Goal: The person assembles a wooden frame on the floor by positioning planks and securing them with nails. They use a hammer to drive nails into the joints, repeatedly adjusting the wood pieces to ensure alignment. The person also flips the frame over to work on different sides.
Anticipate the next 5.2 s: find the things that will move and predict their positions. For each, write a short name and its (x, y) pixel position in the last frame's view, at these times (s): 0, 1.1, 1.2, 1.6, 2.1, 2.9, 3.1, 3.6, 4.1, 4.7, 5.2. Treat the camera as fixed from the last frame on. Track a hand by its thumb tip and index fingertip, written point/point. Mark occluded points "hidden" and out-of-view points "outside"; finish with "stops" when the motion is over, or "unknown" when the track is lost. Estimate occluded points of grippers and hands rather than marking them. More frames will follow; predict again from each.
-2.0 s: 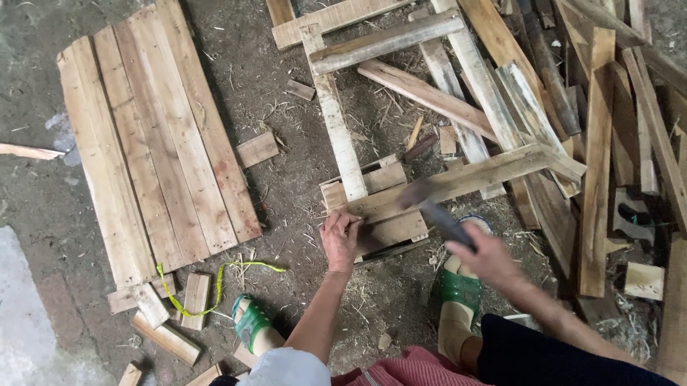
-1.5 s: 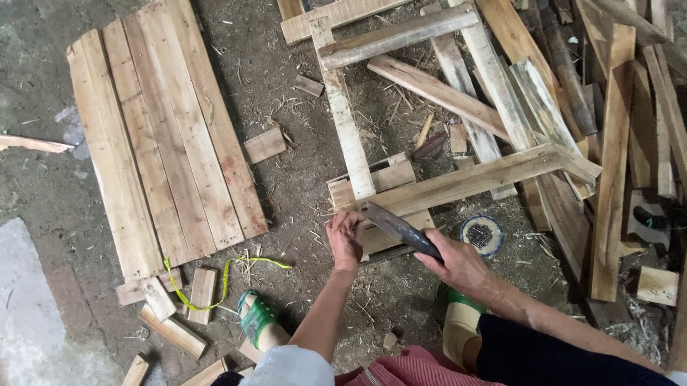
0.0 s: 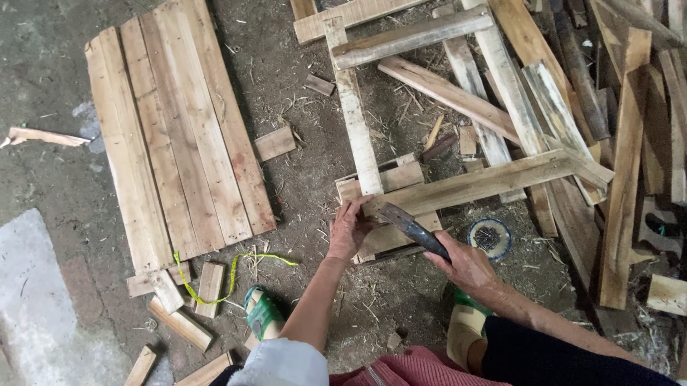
claw hammer: (413, 229) (417, 222) (419, 221) (420, 222) (423, 229) (420, 223) (405, 226) (399, 225) (398, 224) (420, 215) (493, 216)
right hand: (428, 256)/(432, 237) (427, 253)/(432, 235) (430, 250)/(435, 230) (428, 255)/(434, 233) (433, 255)/(440, 240) (432, 256)/(441, 239) (419, 249)/(427, 234) (417, 251)/(425, 236) (418, 249)/(426, 234) (432, 243)/(439, 228) (477, 252)/(490, 246)

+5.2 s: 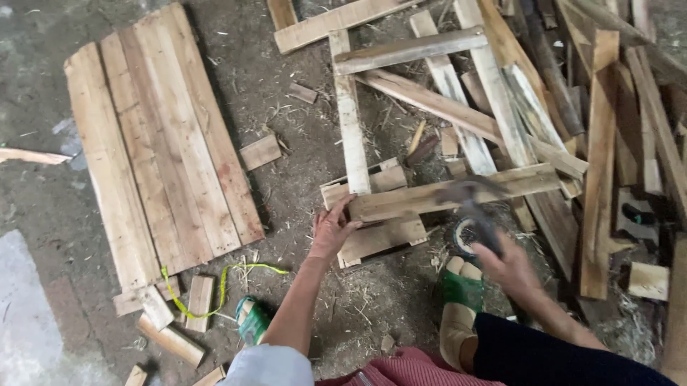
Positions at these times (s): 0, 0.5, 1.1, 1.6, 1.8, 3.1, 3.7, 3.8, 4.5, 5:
wooden frame: (424, 123) (430, 128) (426, 124) (397, 113) (357, 105) (327, 131) (202, 44) (232, 71) (281, 56) (276, 47)
claw hammer: (476, 212) (566, 275) (555, 270) stops
left hand: (360, 227)/(353, 198) (359, 177)/(338, 159) (365, 153)/(341, 156) (327, 196)/(326, 201) (307, 205)/(307, 206) (379, 226)/(386, 229) (369, 176)/(384, 167) (364, 177)/(375, 171) (286, 169)/(280, 162) (215, 136)/(222, 142)
right hand: (464, 249)/(476, 242) (559, 301)/(570, 314) (551, 156)/(539, 164) (580, 130)/(541, 121) (509, 103)/(482, 126) (405, 114)/(438, 86) outside (228, 10)/outside outside outside

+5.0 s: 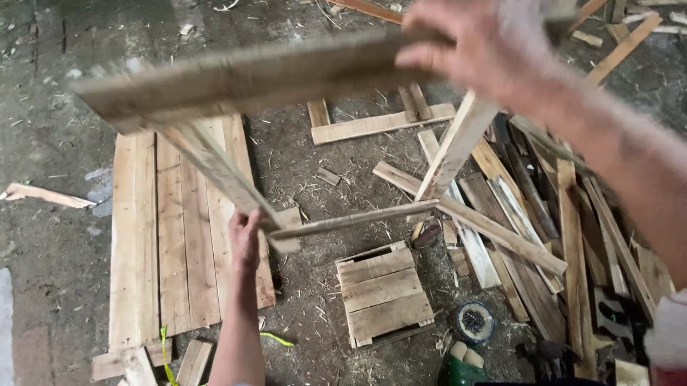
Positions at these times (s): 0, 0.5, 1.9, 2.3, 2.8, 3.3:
wooden frame: (338, 150) (352, 192) (355, 236) (355, 236) (355, 236) (349, 235)
metal pry bar: hidden hidden (541, 341) (515, 339) (503, 276) (427, 241)
left hand: (264, 206)/(266, 212) (276, 232)/(273, 235) (340, 266)/(349, 265) (429, 307)/(426, 317) (434, 286)/(434, 300) (406, 303)/(401, 273)
right hand: (399, 92)/(406, 73) (444, 171)/(452, 151) (560, 380)/(562, 358) (479, 339)/(478, 328) (479, 268)/(475, 274) (420, 251)/(427, 258)

